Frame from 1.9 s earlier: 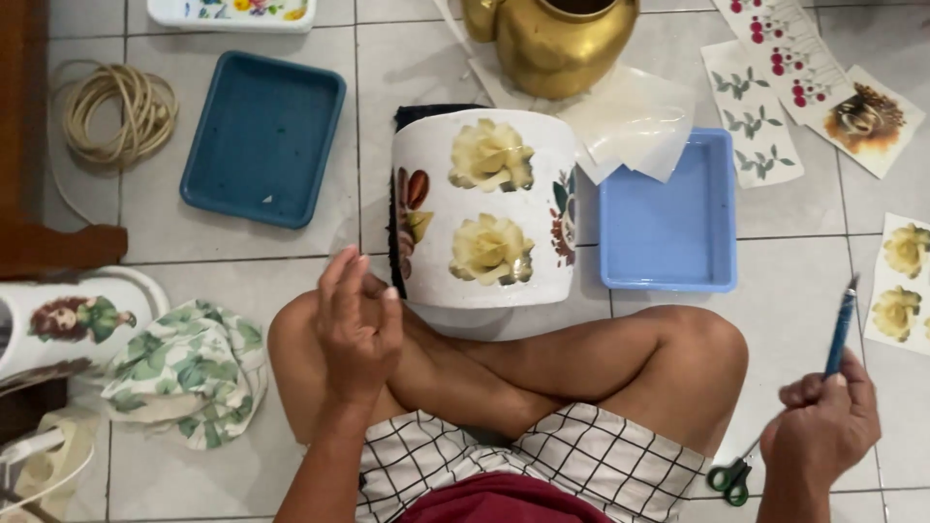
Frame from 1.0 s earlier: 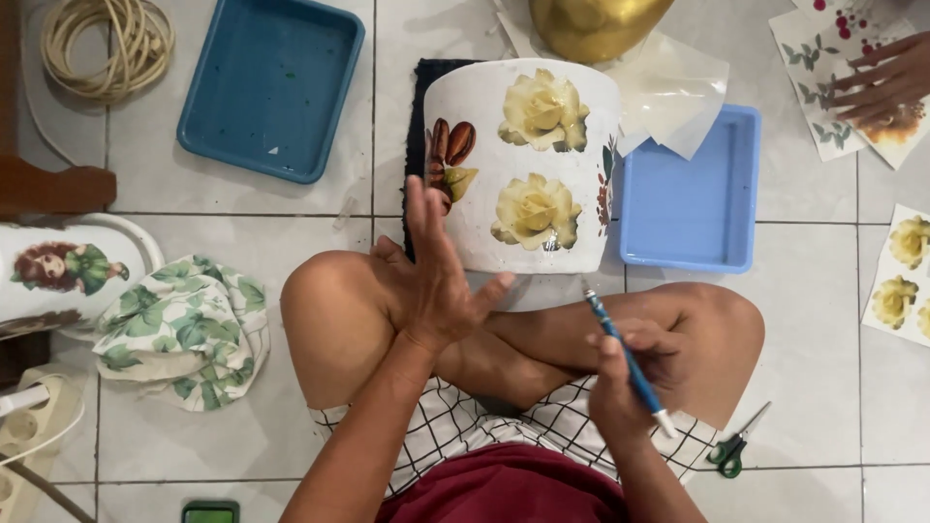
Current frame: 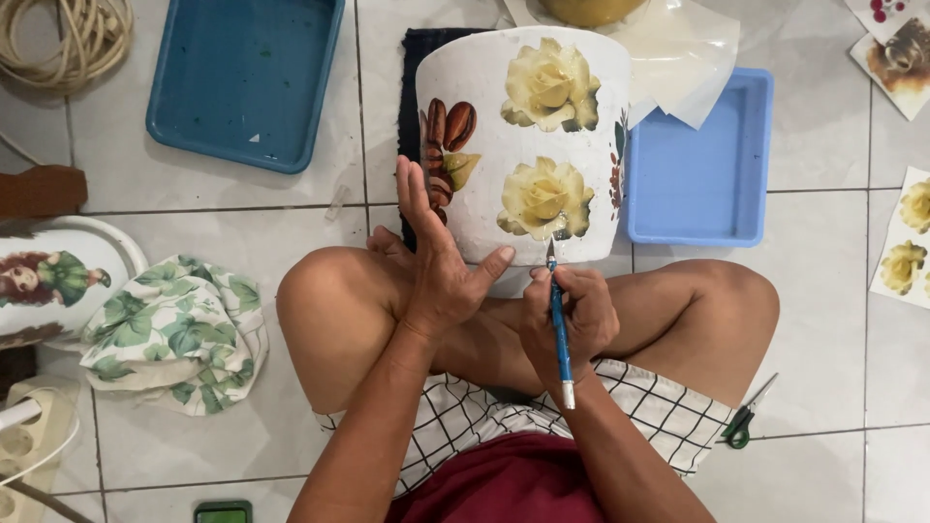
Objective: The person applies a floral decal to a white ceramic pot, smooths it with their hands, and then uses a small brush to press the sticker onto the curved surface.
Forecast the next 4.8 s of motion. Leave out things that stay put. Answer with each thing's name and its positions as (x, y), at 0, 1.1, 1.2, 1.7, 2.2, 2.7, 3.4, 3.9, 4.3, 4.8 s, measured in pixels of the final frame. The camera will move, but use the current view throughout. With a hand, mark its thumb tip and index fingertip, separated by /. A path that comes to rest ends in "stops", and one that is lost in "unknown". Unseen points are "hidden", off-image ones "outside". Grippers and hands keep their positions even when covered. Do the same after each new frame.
blue craft knife: (559, 325) (553, 319) (545, 317) (534, 315) (531, 319) (524, 335) (614, 328) (604, 310) stops
right hand: (548, 269)/(555, 273) (550, 264)/(553, 273) (547, 261)/(551, 272) (540, 261)/(544, 271) (537, 266)/(542, 275) (528, 285)/(529, 293) (577, 282)/(594, 269) (565, 268)/(576, 262) stops

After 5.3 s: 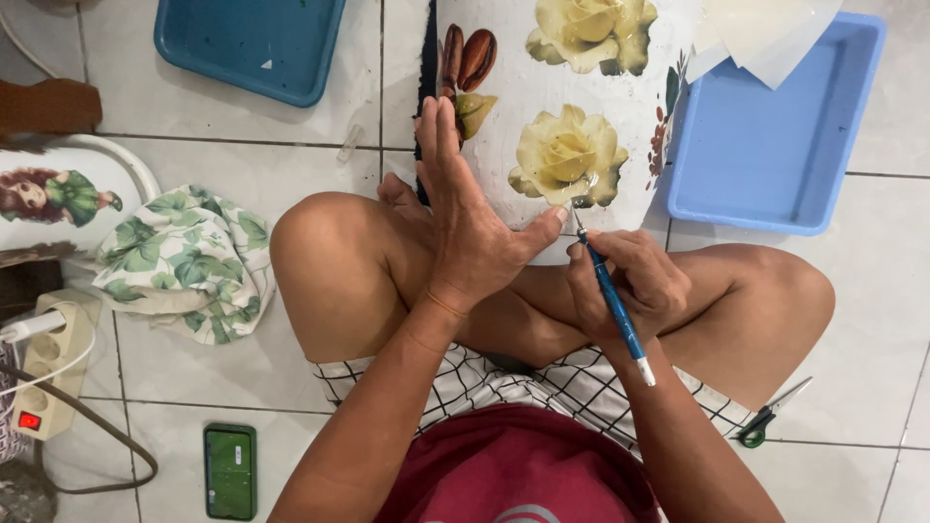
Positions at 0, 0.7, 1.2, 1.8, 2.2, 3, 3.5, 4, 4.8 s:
blue craft knife: (610, 296) (641, 284) (683, 244) (693, 227) (700, 226) (695, 274) (617, 299) (615, 301) (578, 299)
right hand: (578, 243)/(590, 240) (589, 240)/(601, 237) (607, 233)/(613, 214) (617, 225)/(620, 208) (616, 221)/(624, 210) (629, 233)/(641, 228) (604, 241)/(608, 245) (603, 243)/(607, 247) (583, 238)/(588, 250)

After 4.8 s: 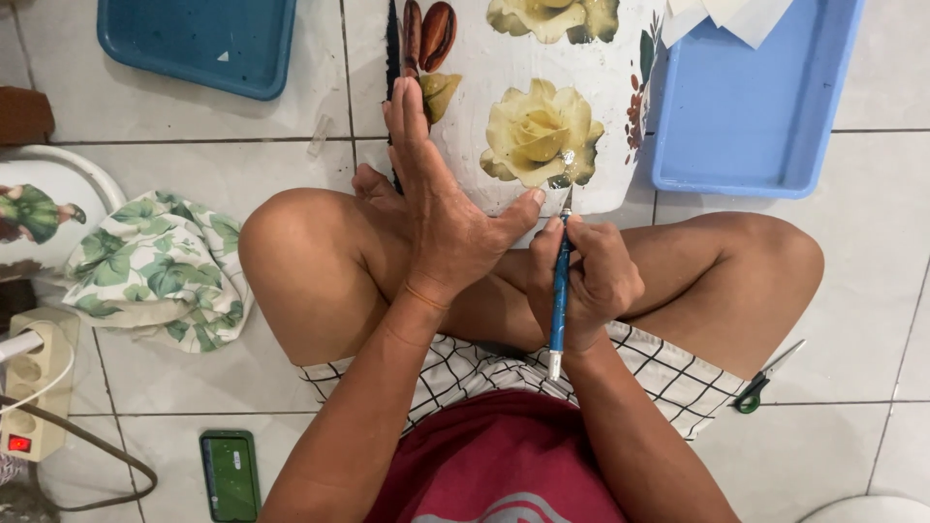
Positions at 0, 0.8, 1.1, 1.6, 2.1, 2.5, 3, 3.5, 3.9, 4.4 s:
blue craft knife: (561, 283) (643, 298) (680, 266) (665, 247) (660, 241) (662, 239) (667, 233) (674, 213) (674, 212) (673, 201)
left hand: (539, 188)/(411, 88) (558, 215)/(473, 108) (576, 177)/(575, 102) (581, 192)/(571, 105) (577, 191)/(569, 106) (577, 190)/(568, 104) (576, 191)/(569, 104) (574, 191)/(566, 106) (596, 191)/(587, 97) (594, 190)/(598, 100)
right hand: (563, 219)/(568, 232) (611, 234)/(629, 237) (632, 221)/(640, 212) (610, 208)/(617, 207) (600, 209)/(610, 202) (599, 206)/(607, 199) (602, 208)/(609, 201) (608, 203)/(611, 191) stops

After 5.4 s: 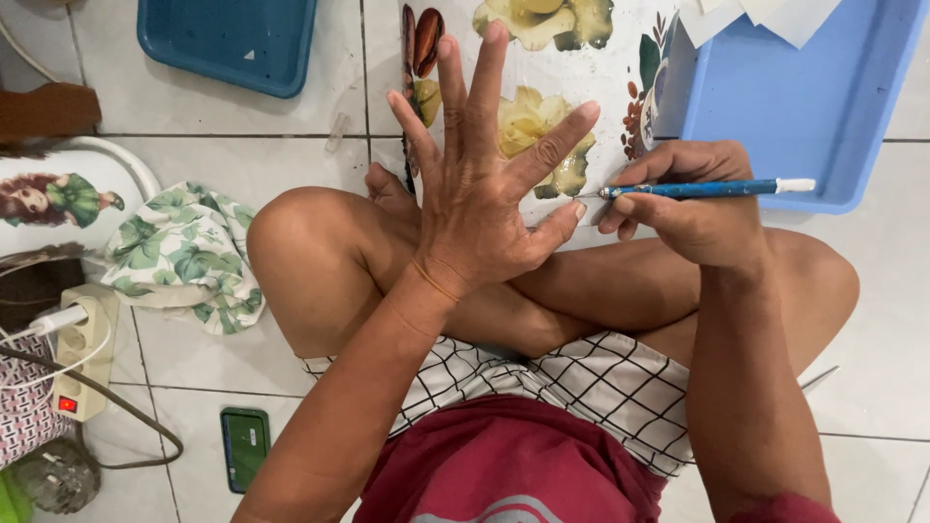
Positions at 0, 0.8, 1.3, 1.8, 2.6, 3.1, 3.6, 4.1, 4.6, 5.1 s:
blue craft knife: (690, 190) (696, 176) (700, 164) (725, 237) (635, 264) (618, 284) (689, 254) (709, 180) (709, 179) (704, 157)
right hand: (616, 200)/(617, 187) (618, 197)/(617, 183) (612, 192)/(617, 180) (648, 203)/(650, 187) (610, 206)/(614, 203) (601, 214)/(608, 217) (632, 209)/(641, 205) (611, 190)/(616, 184) (606, 191)/(609, 183) (606, 188)/(614, 177)

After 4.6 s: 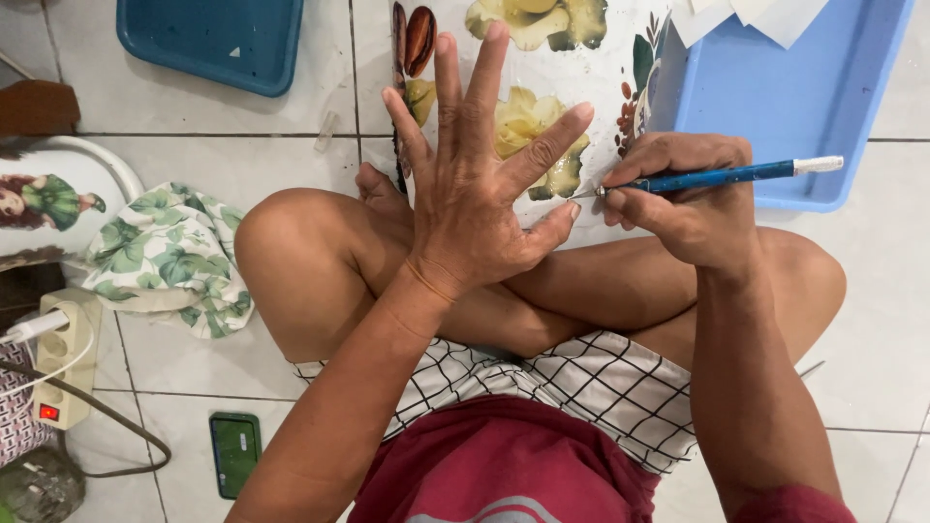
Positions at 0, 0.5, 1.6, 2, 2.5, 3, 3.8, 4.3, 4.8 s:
blue craft knife: (703, 179) (699, 157) (696, 116) (689, 96) (691, 93) (701, 90) (643, 268) (638, 265) (626, 267)
right hand: (601, 191)/(604, 183) (601, 188)/(609, 177) (596, 186)/(602, 168) (593, 179)/(600, 166) (598, 167)/(602, 156) (608, 162)/(616, 147) (608, 211)/(614, 211) (603, 206)/(610, 205) (599, 206)/(608, 207)

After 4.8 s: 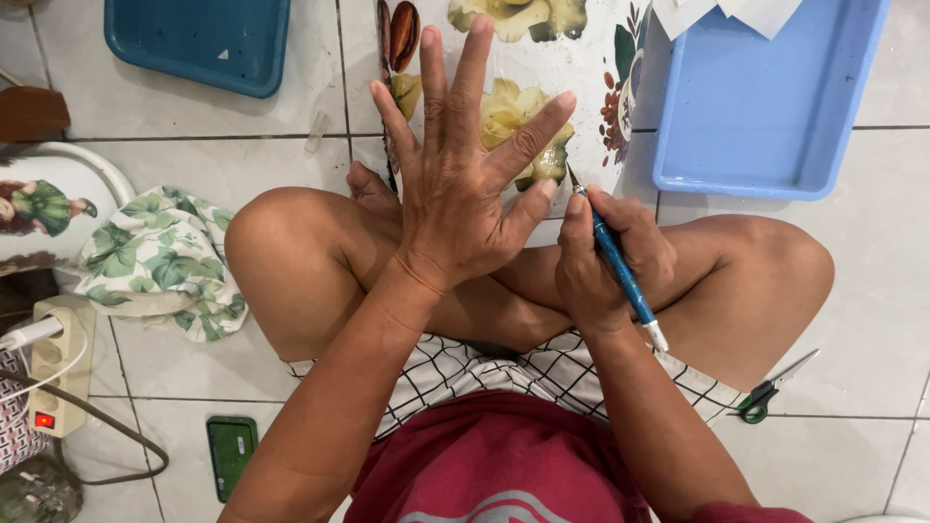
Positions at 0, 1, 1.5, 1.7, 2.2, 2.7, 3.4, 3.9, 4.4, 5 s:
blue craft knife: (613, 257) (611, 268) (690, 214) (729, 135) (705, 113) (705, 110) (680, 75) (679, 72) (701, 223) (630, 239)
right hand: (585, 197)/(593, 198) (586, 208)/(591, 210) (630, 166)/(639, 164) (627, 136)/(637, 134) (598, 131)/(604, 141) (595, 132)/(601, 140) (588, 128)/(598, 149) (594, 121)/(602, 131) (623, 168)/(637, 174) (593, 178)/(599, 195)

